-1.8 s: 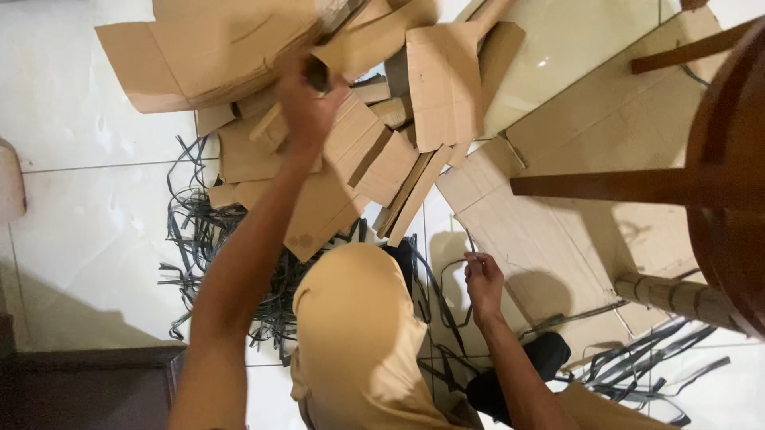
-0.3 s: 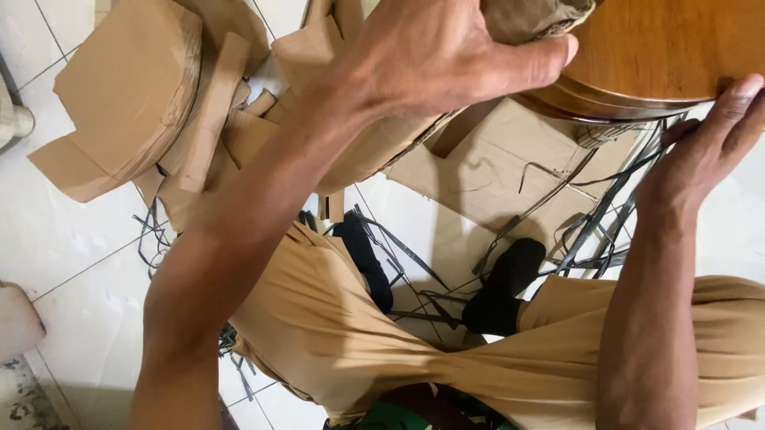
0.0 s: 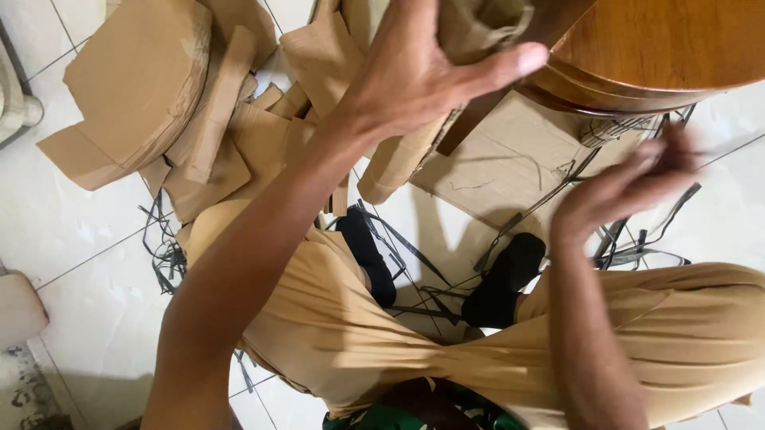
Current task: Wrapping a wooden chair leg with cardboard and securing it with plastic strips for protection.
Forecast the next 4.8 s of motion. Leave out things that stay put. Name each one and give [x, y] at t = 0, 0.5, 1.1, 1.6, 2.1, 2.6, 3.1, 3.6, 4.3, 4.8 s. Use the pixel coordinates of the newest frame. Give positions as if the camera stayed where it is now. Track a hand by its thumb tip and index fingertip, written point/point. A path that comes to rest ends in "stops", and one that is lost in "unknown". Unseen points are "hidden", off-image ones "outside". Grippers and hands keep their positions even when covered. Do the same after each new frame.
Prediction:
folded cardboard sleeve: [430, 119] [444, 161] [611, 161] [615, 165] [454, 180] [472, 161] [488, 111] [500, 103] [505, 100] [509, 93]
black plastic strip: [514, 159] hidden hidden hidden hidden hidden hidden hidden hidden [559, 100]
left hand: [533, 63]/outside [493, 137]/[468, 105] outside [499, 23]/outside [470, 168]/[478, 143] [459, 161]/[476, 128] [472, 107]/[458, 58] [501, 119]/[489, 77] [514, 113]/[497, 76] [515, 108]/[515, 91]
right hand: [657, 148]/[681, 128] [420, 187]/[448, 164] [700, 137]/[681, 131] [638, 147]/[623, 140] [445, 182]/[453, 167] [454, 173]/[467, 164] [489, 111]/[526, 103] [487, 133]/[519, 103] [497, 134]/[496, 111] [533, 118]/[545, 89]

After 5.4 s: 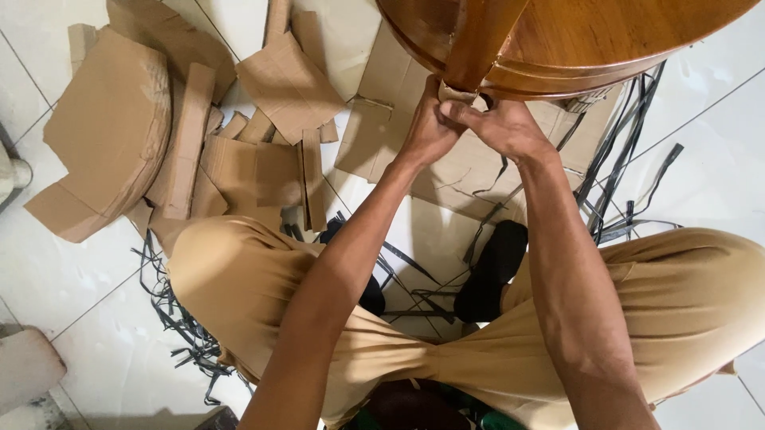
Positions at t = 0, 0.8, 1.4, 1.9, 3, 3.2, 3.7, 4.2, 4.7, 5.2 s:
black plastic strip: [500, 165] [430, 87] [440, 152] [440, 152] [425, 140] [429, 144] [446, 133] [447, 105] [455, 100] [431, 103]
left hand: [473, 115]/[455, 84] [397, 103]/[408, 98] [402, 143]/[413, 142] [431, 164]/[440, 164] [429, 150]/[421, 132] [424, 145]/[425, 142] [426, 123]/[429, 120] [429, 74]/[433, 74] [426, 78]/[425, 76] [414, 92]/[408, 87]
right hand: [443, 115]/[461, 81] [482, 114]/[472, 104] [465, 131]/[456, 121] [442, 130]/[441, 125] [430, 144]/[418, 142] [429, 146]/[421, 142] [487, 175]/[454, 177] [555, 36]/[555, 26] [523, 70]/[516, 70] [448, 112]/[446, 112]

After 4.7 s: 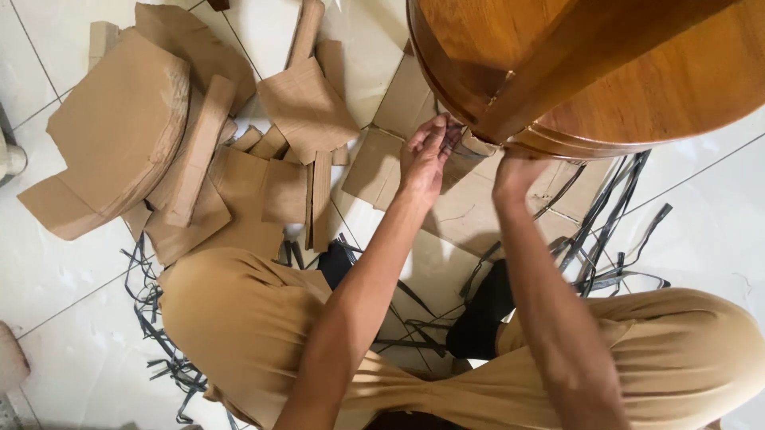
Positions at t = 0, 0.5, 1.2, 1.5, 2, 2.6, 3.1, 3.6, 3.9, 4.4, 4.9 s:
black plastic strip: [469, 146] [446, 147] [478, 147] [475, 139] [459, 153] [460, 154] [464, 160] [463, 160] [469, 153] [463, 163] [467, 151]
left hand: [442, 122]/[441, 119] [430, 134]/[423, 128] [422, 84]/[414, 72] [407, 120]/[398, 111] [446, 172]/[440, 168] [463, 174]/[458, 177] [441, 156]/[456, 150] [451, 163]/[448, 158] [472, 158]/[458, 177] [437, 153]/[443, 158] [408, 132]/[405, 150]
right hand: [537, 127]/[530, 126] [463, 160]/[461, 160] [526, 163]/[533, 152] [505, 176]/[499, 177] [456, 167]/[451, 160] [457, 165]/[451, 152] [460, 167]/[458, 181] [474, 170]/[466, 165] [471, 171]/[464, 173] [494, 172]/[478, 169] [520, 150]/[508, 150]

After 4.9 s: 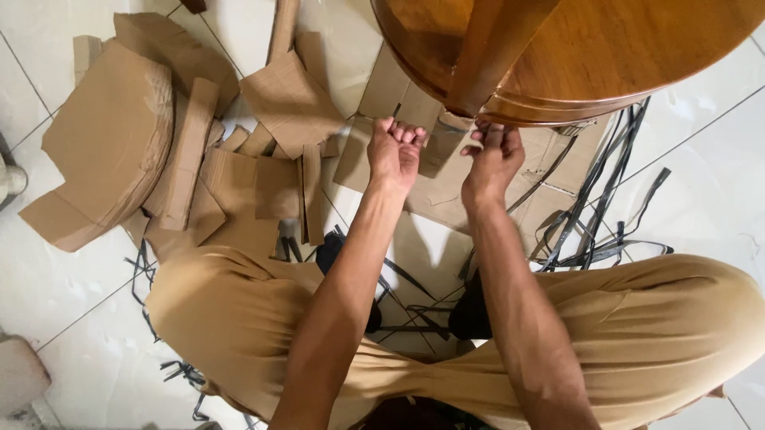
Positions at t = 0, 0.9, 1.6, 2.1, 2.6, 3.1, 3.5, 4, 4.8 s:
black plastic strip: [449, 128] [460, 129] [463, 130] [449, 128] [449, 129] [453, 130] [459, 133] [470, 137] hidden
left hand: [389, 114]/[387, 132] [448, 132]/[450, 138] [457, 138]/[452, 129] [450, 138]/[450, 132] [450, 136]/[447, 133] [452, 140]/[446, 133] [439, 138]/[441, 139] [427, 148]/[424, 148] [205, 331]/[198, 327]
right hand: [502, 122]/[490, 122] [501, 129]/[491, 133] [465, 142]/[463, 136] [459, 131]/[458, 127] [453, 141]/[450, 130] [459, 138]/[452, 136] [483, 133]/[472, 132] [509, 140]/[501, 140] [294, 261]/[307, 251]

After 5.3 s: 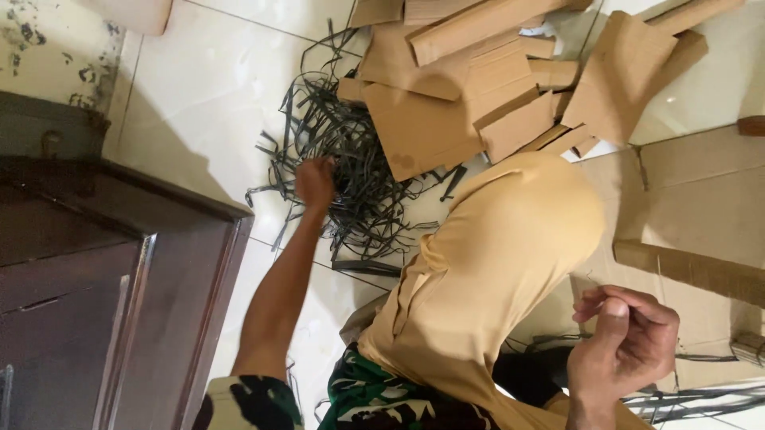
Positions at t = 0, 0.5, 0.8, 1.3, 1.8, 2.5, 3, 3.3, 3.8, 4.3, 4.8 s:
black plastic strip: [329, 167] [302, 150] [606, 312] [663, 249] [99, 275] [306, 383] stops
black plastic strip: hidden hidden hidden hidden hidden hidden hidden [270, 157] [198, 147] [210, 160] [287, 376]
left hand: [327, 161]/[330, 160] [270, 116]/[268, 137] [540, 199]/[497, 211] [197, 79]/[172, 63] [181, 262]/[220, 277] [327, 318]/[312, 317] [309, 167]/[314, 160] [322, 145]/[313, 144] [250, 123]/[245, 113] [240, 134]/[231, 134] [282, 386]/[288, 390]
right hand: [618, 298]/[624, 295] [624, 306]/[629, 301] [652, 323]/[689, 302] [689, 308]/[687, 319] [476, 177]/[479, 160] [463, 171]/[473, 166] [483, 179]/[483, 175] [468, 183]/[472, 178] [453, 203]/[456, 193] [467, 216]/[473, 207] [454, 203]/[456, 198]

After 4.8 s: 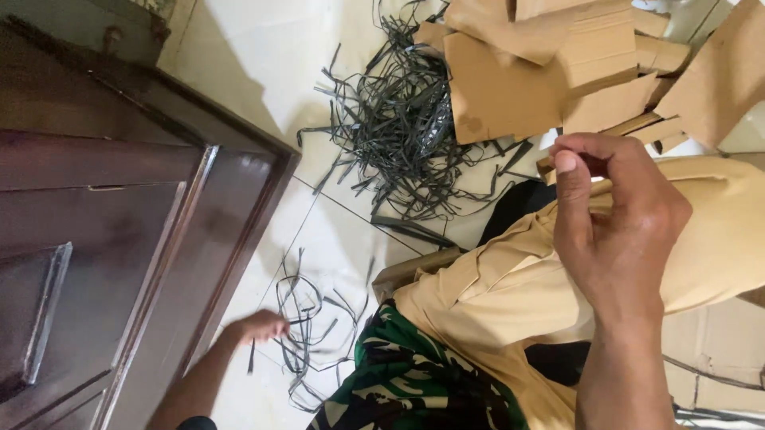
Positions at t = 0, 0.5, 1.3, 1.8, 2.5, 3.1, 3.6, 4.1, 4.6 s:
black plastic strip: [293, 320] [309, 339] [309, 339] [309, 339] hidden hidden hidden hidden hidden
black plastic strip: hidden hidden [404, 60] [395, 35] [654, 330] [740, 317] [696, 320] outside outside
left hand: [282, 331]/[288, 335] [372, 173]/[372, 165] [370, 45]/[379, 36] [368, 24]/[371, 23] outside outside outside outside/[762, 232] [754, 256]/[746, 268]
right hand: [565, 150]/[569, 144] [567, 148]/[573, 142] [579, 147]/[582, 141] [590, 158]/[592, 153] [698, 331]/[700, 325] outside [762, 313]/[741, 304] outside [764, 347]/outside

